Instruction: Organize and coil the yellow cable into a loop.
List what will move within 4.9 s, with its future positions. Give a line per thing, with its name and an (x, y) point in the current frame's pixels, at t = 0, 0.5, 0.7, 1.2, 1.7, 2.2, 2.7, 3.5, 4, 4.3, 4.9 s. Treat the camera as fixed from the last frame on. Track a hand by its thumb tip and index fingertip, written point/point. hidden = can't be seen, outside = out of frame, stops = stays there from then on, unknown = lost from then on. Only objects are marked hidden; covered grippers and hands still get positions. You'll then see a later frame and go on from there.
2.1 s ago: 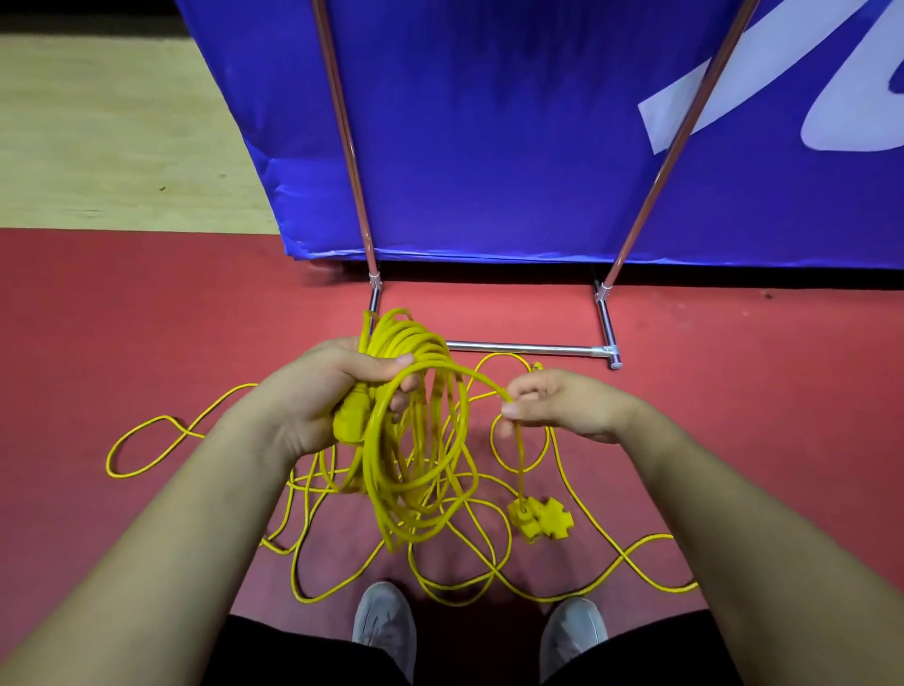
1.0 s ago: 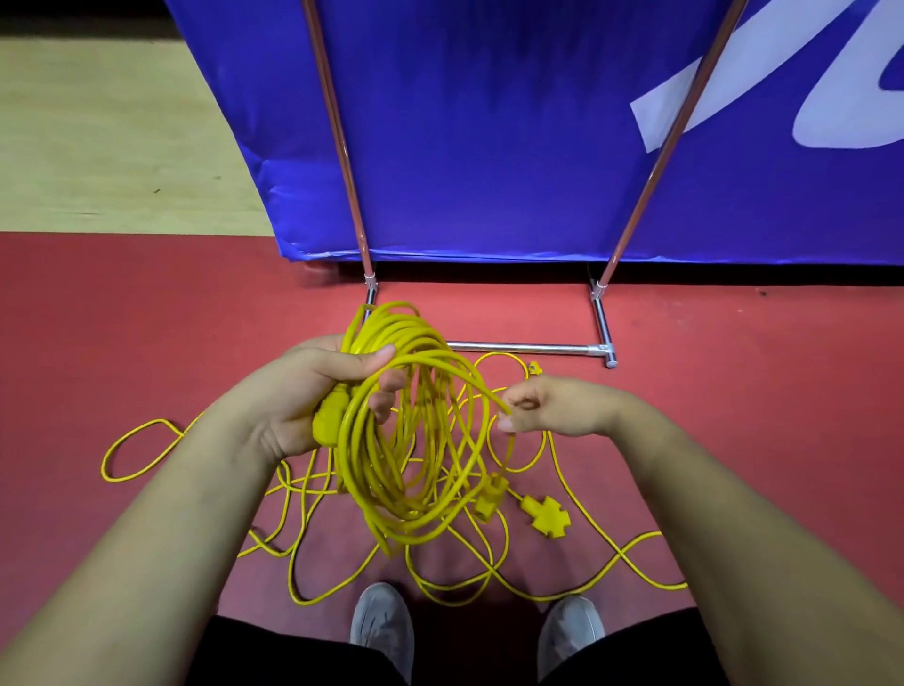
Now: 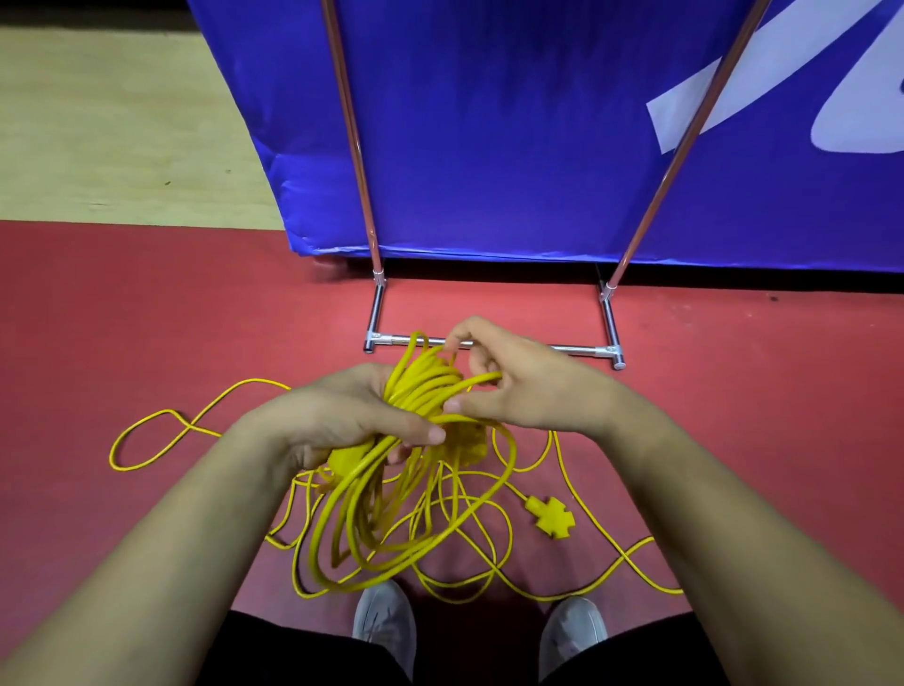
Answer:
yellow extension cable: (410, 453) (403, 467) (413, 460) (444, 464) (455, 435) (407, 420) (405, 458) (437, 411) (403, 401) (363, 406) (429, 442)
left hand: (444, 446)/(433, 432) (435, 456)/(422, 445) (439, 438)/(439, 398) (440, 400)/(433, 362) (418, 402)/(423, 356) (404, 373)/(387, 370) (410, 438)/(410, 421) (412, 355)/(409, 348) (400, 352)/(387, 346) (369, 389)/(399, 325) (436, 389)/(451, 334)
right hand: (444, 403)/(443, 352) (462, 445)/(430, 357) (464, 413)/(453, 370) (479, 395)/(468, 363) (517, 385)/(519, 379) (521, 375)/(531, 373) (507, 346)/(502, 310) (493, 318)/(501, 333) (436, 408)/(443, 407) (472, 388)/(450, 358) (434, 413)/(433, 333)

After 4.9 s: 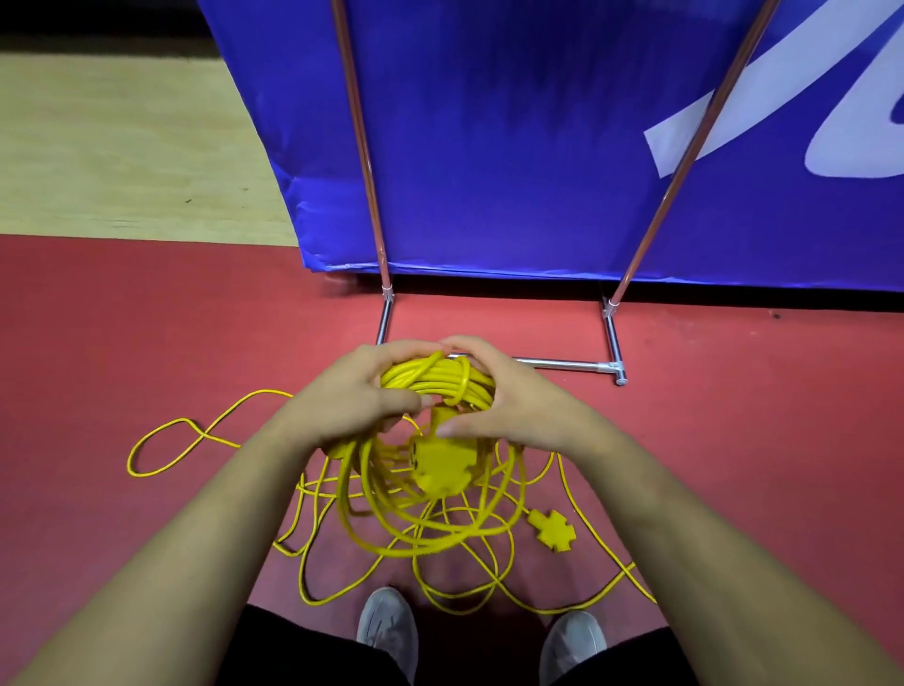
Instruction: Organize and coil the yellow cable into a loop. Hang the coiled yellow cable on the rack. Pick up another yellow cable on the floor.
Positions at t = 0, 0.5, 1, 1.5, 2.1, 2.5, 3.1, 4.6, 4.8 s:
yellow extension cable: (431, 453) (323, 342) outside outside outside outside outside hidden hidden
left hand: (438, 403)/(452, 352) (371, 308)/(376, 244) outside outside outside outside outside (464, 372)/(456, 377) (477, 427)/(475, 430)
right hand: (435, 425)/(436, 351) (425, 312)/(403, 267) outside outside outside outside outside (550, 359)/(563, 355) (555, 434)/(564, 429)

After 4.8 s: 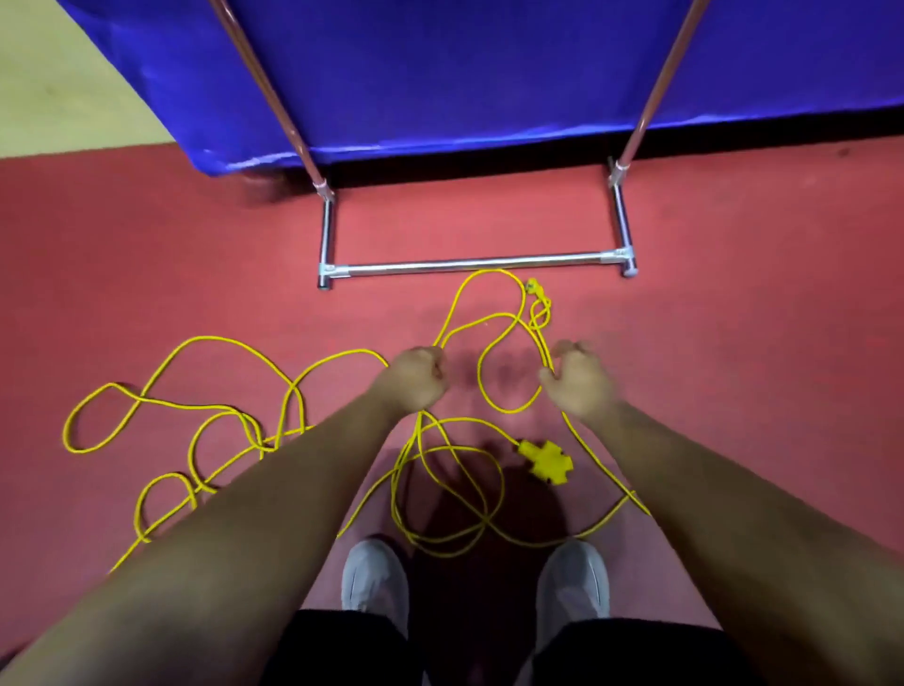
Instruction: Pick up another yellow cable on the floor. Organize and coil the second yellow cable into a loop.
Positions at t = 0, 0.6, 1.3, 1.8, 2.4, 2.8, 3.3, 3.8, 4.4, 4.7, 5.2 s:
yellow extension cable: (403, 446) (453, 428) (433, 413) (338, 584) (326, 578) (340, 550) (331, 568) (336, 541) (325, 551) (339, 530) (346, 520)
left hand: (438, 377)/(437, 379) (487, 357)/(480, 340) (483, 289)/(494, 278) (374, 280)/(399, 297) (339, 302)/(356, 295) (367, 351)/(359, 348) (353, 310)/(353, 326) (331, 294)/(280, 224) (309, 282)/(358, 307) (320, 299)/(318, 321) (336, 318)/(354, 288)
right hand: (540, 372)/(553, 361) (546, 367)/(549, 359) (525, 289)/(523, 287) (515, 305)/(505, 323) (518, 294)/(486, 304) (462, 349)/(411, 288) (431, 296)/(476, 341) (459, 358)/(443, 274) (455, 326)/(416, 325) (511, 284)/(489, 294) (494, 281)/(520, 264)

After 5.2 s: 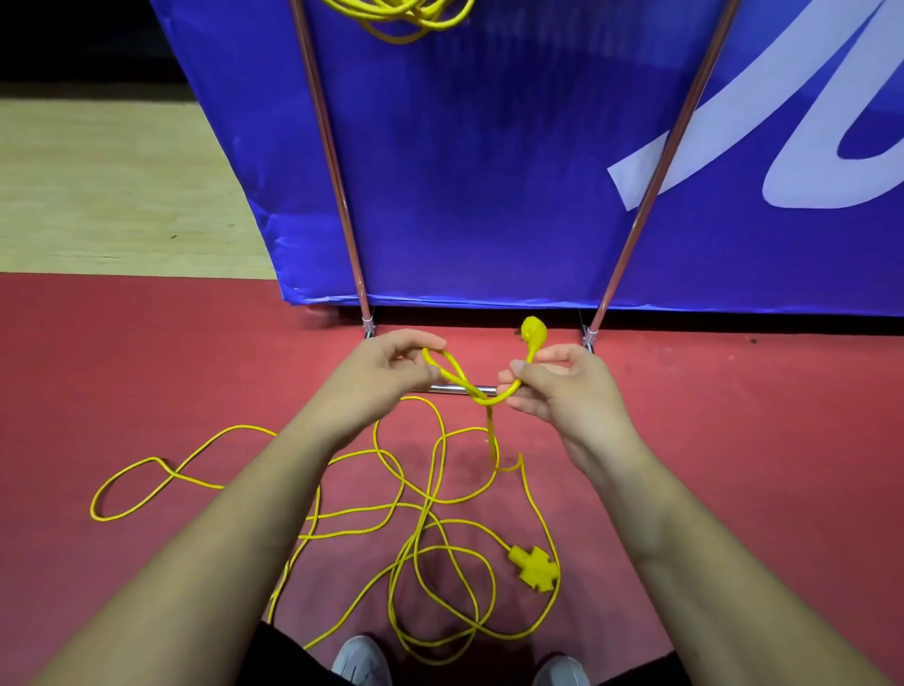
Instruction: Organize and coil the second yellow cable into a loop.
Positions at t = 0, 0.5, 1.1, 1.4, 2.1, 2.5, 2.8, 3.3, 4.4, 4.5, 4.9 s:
yellow extension cable: (414, 499) (414, 502) (416, 500) (410, 498) (396, 503) (394, 509) (398, 500) (405, 498) (390, 495) stops
left hand: (436, 369)/(446, 357) (404, 376)/(416, 360) (436, 340)/(434, 366) (411, 386)/(426, 396) (340, 305)/(371, 293) (417, 393)/(422, 417) (429, 372)/(430, 391) (451, 401)/(448, 426) (378, 344)/(397, 400) (370, 328)/(400, 410) (414, 381)/(401, 414)
right hand: (515, 361)/(526, 356) (507, 349)/(504, 345) (493, 379)/(498, 387) (531, 348)/(528, 367) (529, 410)/(534, 409) (450, 437)/(449, 445) (468, 360)/(460, 346) (469, 390)/(449, 398) (505, 365)/(489, 375) (490, 379)/(479, 387) (445, 412)/(461, 409)

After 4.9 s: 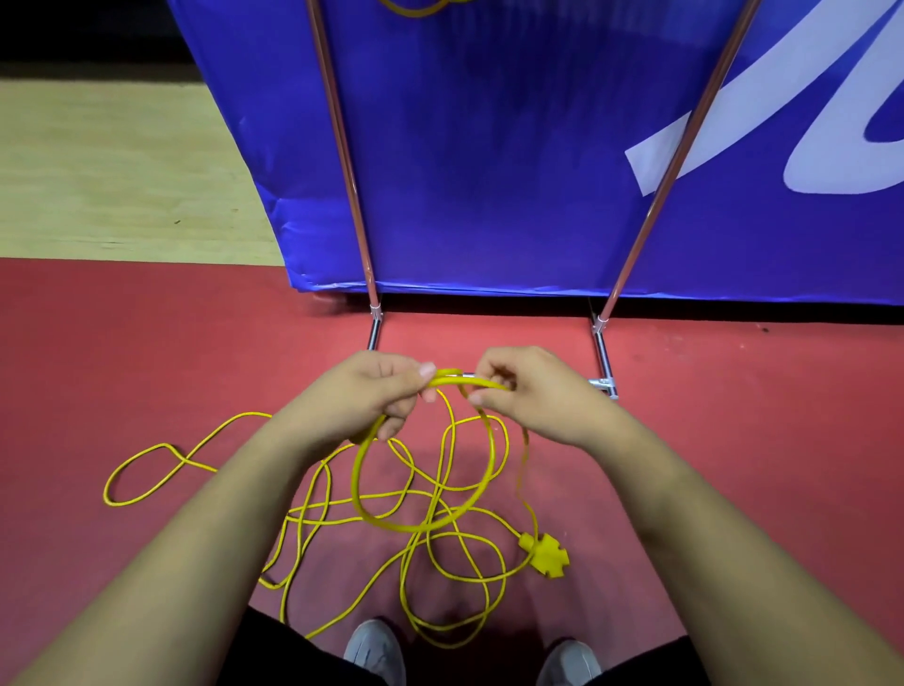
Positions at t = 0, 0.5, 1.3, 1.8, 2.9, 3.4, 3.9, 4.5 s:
yellow extension cable: (417, 488) (413, 476) (417, 482) (417, 489) (405, 484) (411, 485) (410, 480) (384, 482)
left hand: (438, 369)/(424, 403) (370, 307)/(360, 343) (413, 340)/(417, 372) (439, 395)/(433, 426) (406, 382)/(409, 407) (449, 404)/(435, 429) (385, 346)/(384, 359) (372, 335)/(379, 355)
right hand: (467, 401)/(483, 398) (524, 405)/(532, 406) (493, 387)/(496, 395) (434, 416)/(449, 425) (491, 392)/(491, 398) (438, 413)/(433, 410) (512, 407)/(527, 410) (493, 405)/(500, 411)

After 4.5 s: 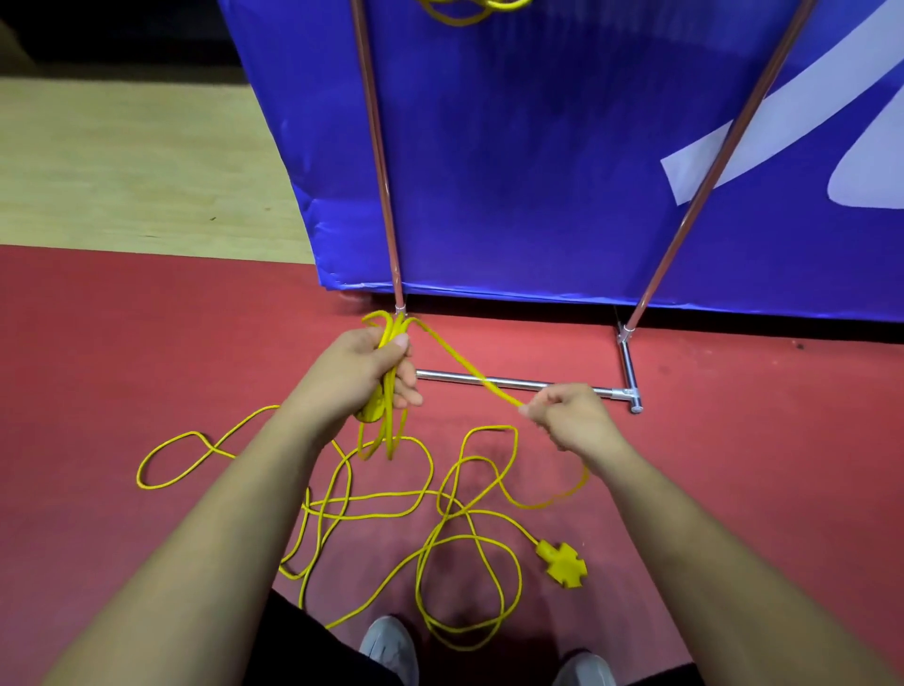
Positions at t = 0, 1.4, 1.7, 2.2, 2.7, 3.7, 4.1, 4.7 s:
yellow extension cable: (412, 481) (415, 483) (426, 481) (409, 478) (426, 479) (402, 465) (431, 466) (431, 473)
left hand: (407, 336)/(413, 356) (459, 391)/(445, 418) (456, 397)/(443, 412) (417, 363)/(428, 397) (444, 388)/(430, 399) (437, 371)/(438, 377) (438, 361)/(439, 361) (468, 408)/(472, 415)
right hand: (521, 410)/(528, 418) (459, 412)/(465, 418) (467, 411)/(483, 418) (518, 387)/(507, 383) (497, 406)/(511, 409) (493, 456)/(489, 465) (520, 400)/(523, 409) (465, 410)/(476, 426)

